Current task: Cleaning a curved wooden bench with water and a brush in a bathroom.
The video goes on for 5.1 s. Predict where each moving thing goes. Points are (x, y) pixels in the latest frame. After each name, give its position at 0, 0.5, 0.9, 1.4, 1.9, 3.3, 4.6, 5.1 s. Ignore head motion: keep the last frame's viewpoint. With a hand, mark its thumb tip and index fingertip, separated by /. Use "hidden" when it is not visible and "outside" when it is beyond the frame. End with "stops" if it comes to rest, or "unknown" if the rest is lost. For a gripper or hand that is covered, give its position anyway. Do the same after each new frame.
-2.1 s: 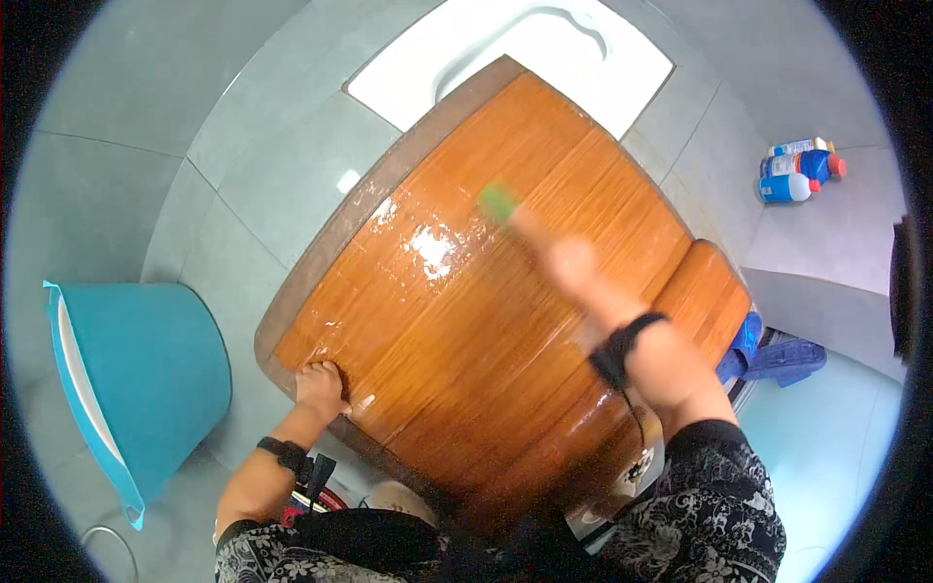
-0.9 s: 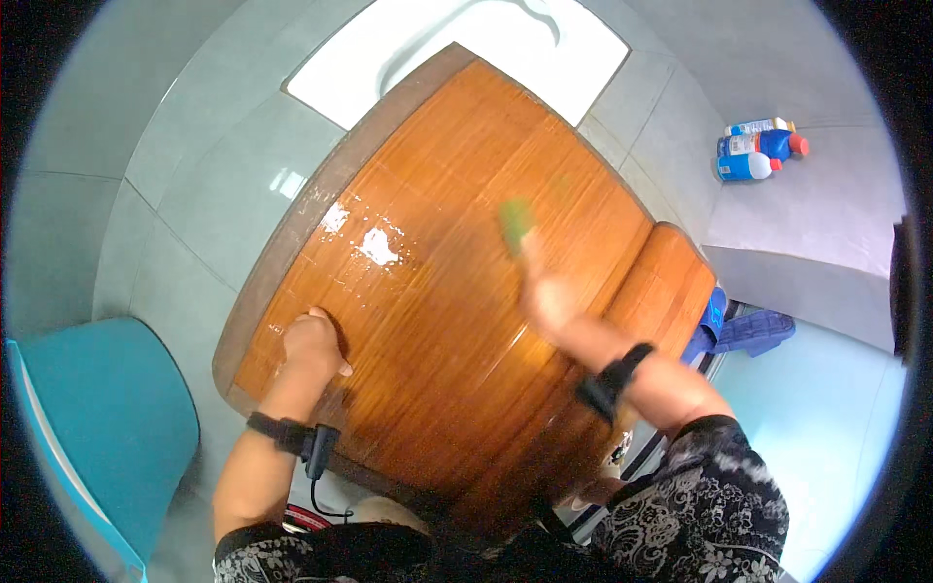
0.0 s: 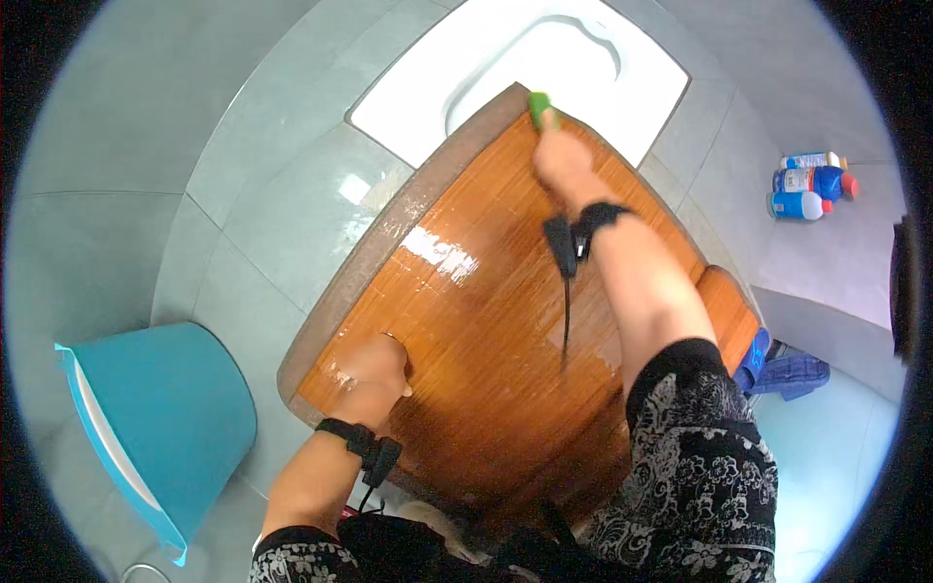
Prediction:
green scrub brush: (544, 120) (472, 186) (522, 171) (406, 350) (463, 327) (503, 305) (458, 307) (367, 365)
pale pink plastic basin: (114, 440) (114, 440) (114, 440) (114, 440) (131, 435) (107, 476) (289, 416) (230, 434)
left hand: (405, 393)/(374, 352) (404, 391)/(373, 349) (406, 387)/(380, 344) (321, 410)/(312, 376) (154, 493)/(147, 496) (119, 554)/(107, 536) (234, 486)/(213, 454) (198, 502)/(178, 476)
right hand: (535, 152)/(534, 123) (512, 207)/(499, 179) (495, 243)/(502, 245) (452, 337)/(461, 325) (495, 351)/(467, 325) (525, 330)/(514, 298) (468, 351)/(470, 331) (374, 408)/(368, 382)

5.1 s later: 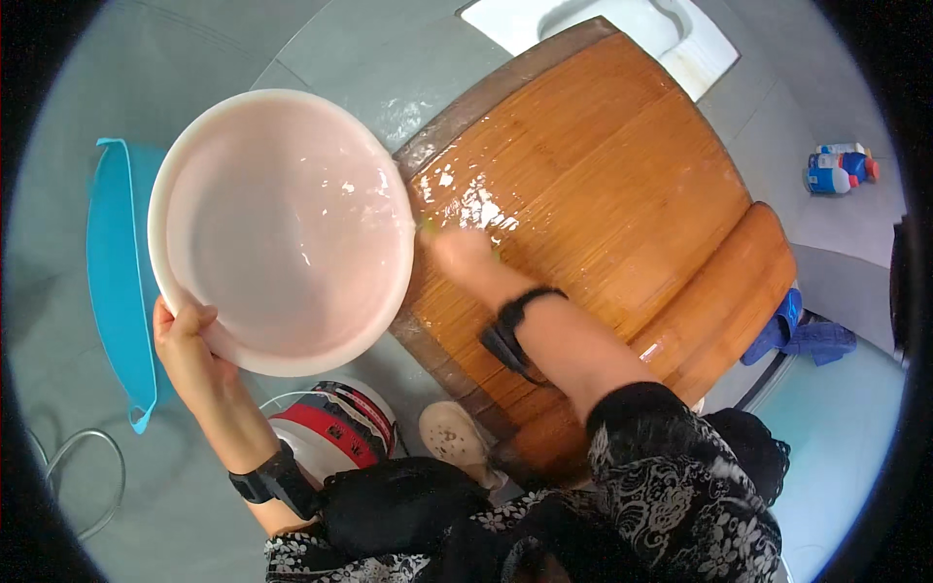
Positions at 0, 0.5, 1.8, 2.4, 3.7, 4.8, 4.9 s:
green scrub brush: (434, 233) hidden (554, 175) (643, 157) (570, 192) (423, 220) (426, 309)
pale pink plastic basin: (281, 233) (281, 230) (466, 131) (434, 127) (333, 143) (266, 194) (275, 188)
left hand: (205, 308)/(193, 275) (205, 311)/(198, 289) (355, 255)/(343, 264) (314, 223)/(308, 234) (246, 234)/(243, 241) (206, 273)/(203, 279) (215, 269)/(210, 278)
right hand: (430, 281)/(429, 254) (409, 274)/(407, 257) (569, 203)/(557, 164) (652, 200)/(653, 163) (600, 240)/(594, 224) (435, 295)/(412, 277) (454, 300)/(441, 282)

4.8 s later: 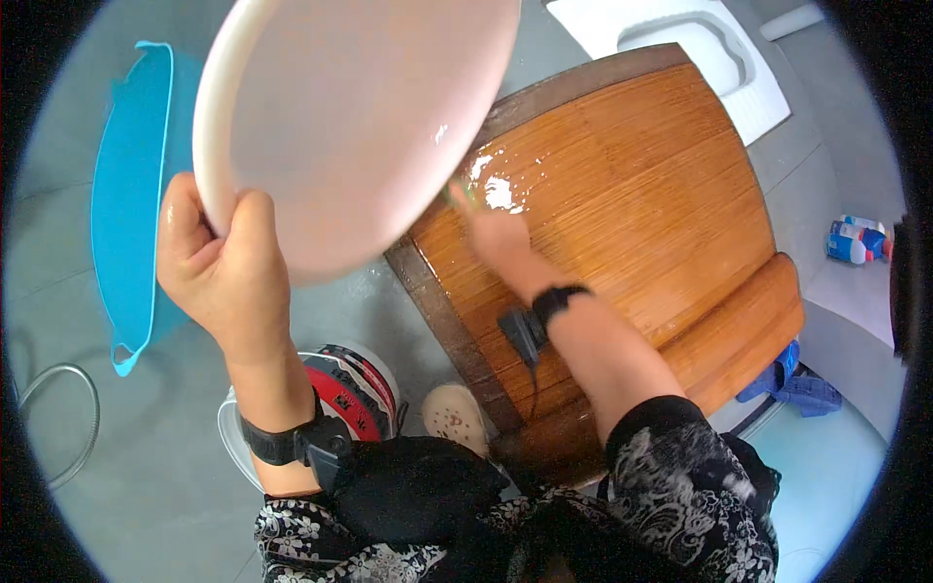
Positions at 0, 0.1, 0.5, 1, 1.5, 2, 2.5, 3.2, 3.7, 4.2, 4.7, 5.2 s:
green scrub brush: (461, 197) (444, 288) (522, 292) (595, 235) (593, 234) (571, 245) (626, 200) (686, 150) (674, 206) (691, 231) (520, 329) (556, 235)
pale pink plastic basin: (350, 117) (361, 116) (281, 97) (70, 209) (151, 218) (93, 157) (509, 140) (532, 68) (642, 128) (653, 122) (353, 368) (472, 444)
left hand: (242, 199)/(238, 205) (255, 197)/(247, 207) (118, 220)/(100, 200) (34, 294)/(34, 308) (107, 281)/(103, 272) unknown
right hand: (458, 276)/(438, 253) (476, 284)/(464, 263) (559, 311)/(536, 287) (609, 266)/(601, 233) (606, 264)/(599, 231) (579, 274)/(577, 250) (606, 284)/(601, 251) (682, 180)/(691, 151) (676, 240)/(678, 200) (677, 274)/(694, 237) (555, 353)/(535, 325) (552, 291)/(546, 259)

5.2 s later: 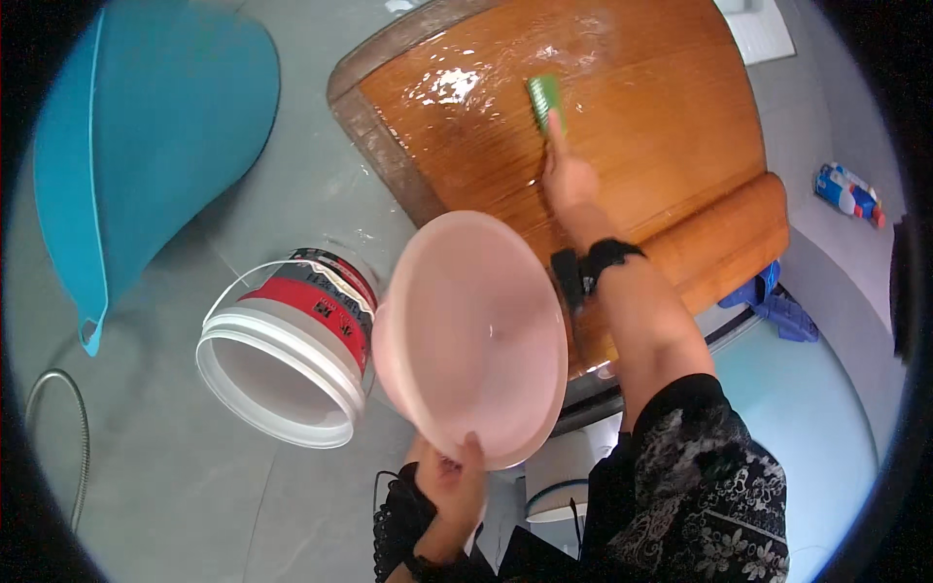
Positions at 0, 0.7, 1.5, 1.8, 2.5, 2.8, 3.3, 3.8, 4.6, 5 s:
green scrub brush: (550, 117) (455, 59) (567, 204) (731, 241) (649, 349) (628, 334) (616, 328) (617, 324) (768, 325) (758, 346)
pale pink plastic basin: (472, 340) (441, 316) (483, 320) (495, 323) (77, 137) (72, 143) stops
curved wooden bench panel (bamboo mat with brown border): (590, 138) (590, 138) (590, 138) (590, 138) (590, 138) (590, 138) (573, 194) (628, 182) (652, 236) (669, 260)
left hand: (471, 438)/(460, 430) (467, 422)/(461, 415) (448, 408)/(443, 399) (353, 482)/(335, 452) (48, 253)/(58, 231) (183, 80)/(129, 87) (412, 45)/(366, 23) (493, 182)/(479, 169) (634, 431)/(630, 414) (558, 200)/(547, 156)
right hand: (545, 174)/(538, 142) (459, 134)/(460, 131) (579, 240)/(578, 229) (726, 259)/(738, 236) (647, 378)/(650, 359) (626, 364)/(628, 357) (608, 348)/(617, 338) (610, 345)/(612, 342) (733, 328)/(738, 334) (720, 352)/(723, 359)

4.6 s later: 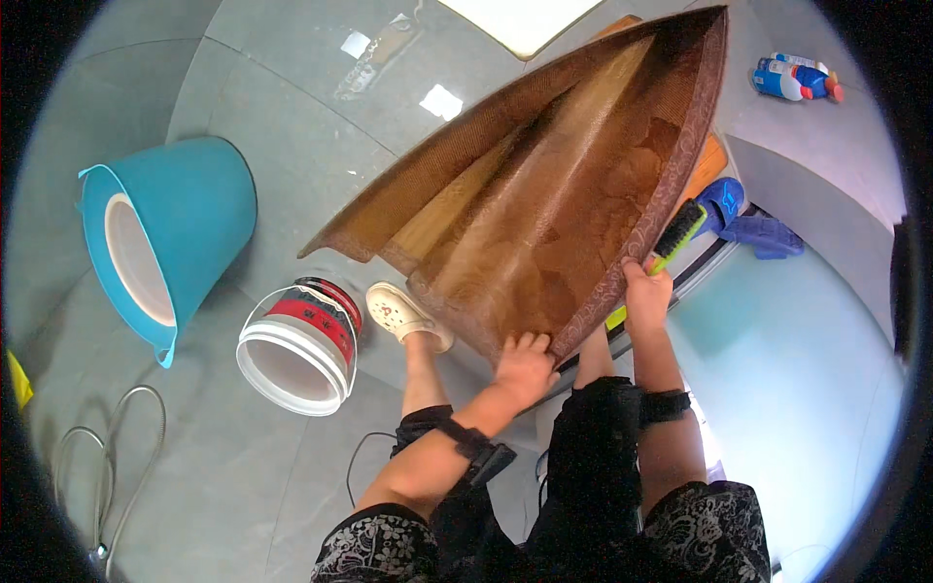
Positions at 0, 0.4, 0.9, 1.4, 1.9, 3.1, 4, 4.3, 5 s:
green scrub brush: (671, 248) (671, 272) (684, 338) (664, 317) (663, 307) (579, 248) (505, 301) (509, 298) (458, 277)
pale pink plastic basin: (137, 259) (137, 259) (137, 259) (137, 259) (137, 259) (137, 259) (138, 271) (125, 278) (89, 353)
curved wooden bench panel (bamboo mat with brown border): (561, 197) (568, 215) (596, 245) (613, 229) (627, 235) (409, 125) stops
left hand: (553, 375)/(548, 360) (401, 208)/(390, 181) (602, 382)/(598, 372) (514, 227)/(493, 198) (528, 233)/(517, 224) (317, 305)/(306, 285) (148, 308)/(150, 303) (165, 291)/(165, 297) (124, 424)/(122, 401)
right hand: (625, 260)/(631, 265) (624, 287)/(629, 294) (654, 338)/(653, 334) (638, 318)/(640, 319) (630, 309)/(634, 311) (569, 269)/(575, 282) (504, 328)/(511, 334) (509, 328)/(515, 333) (464, 304)/(479, 270)

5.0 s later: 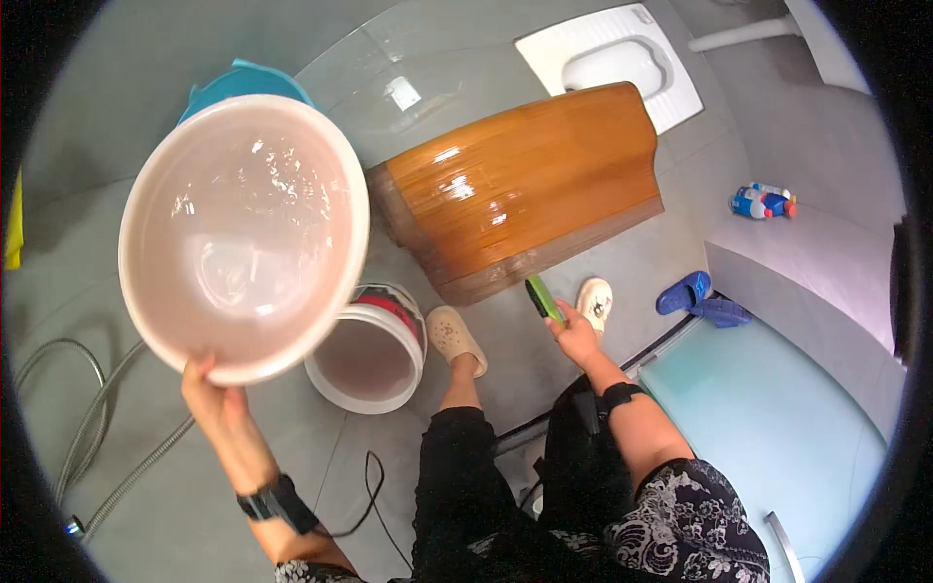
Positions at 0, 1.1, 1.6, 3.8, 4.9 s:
green scrub brush: (547, 305) (566, 153) (616, 105) (530, 225) (495, 211)
pale pink plastic basin: (243, 239) (587, 120) (599, 100) (445, 181) (441, 204)
left hand: (206, 354)/(205, 327) (525, 137)/(509, 113) (569, 107)/(566, 94) (368, 245)/(349, 231) (410, 249)/(412, 259)
right hand: (551, 323)/(560, 303) (576, 169)/(573, 170) (597, 140)/(593, 124) (555, 227)/(532, 224) (460, 227)/(436, 229)

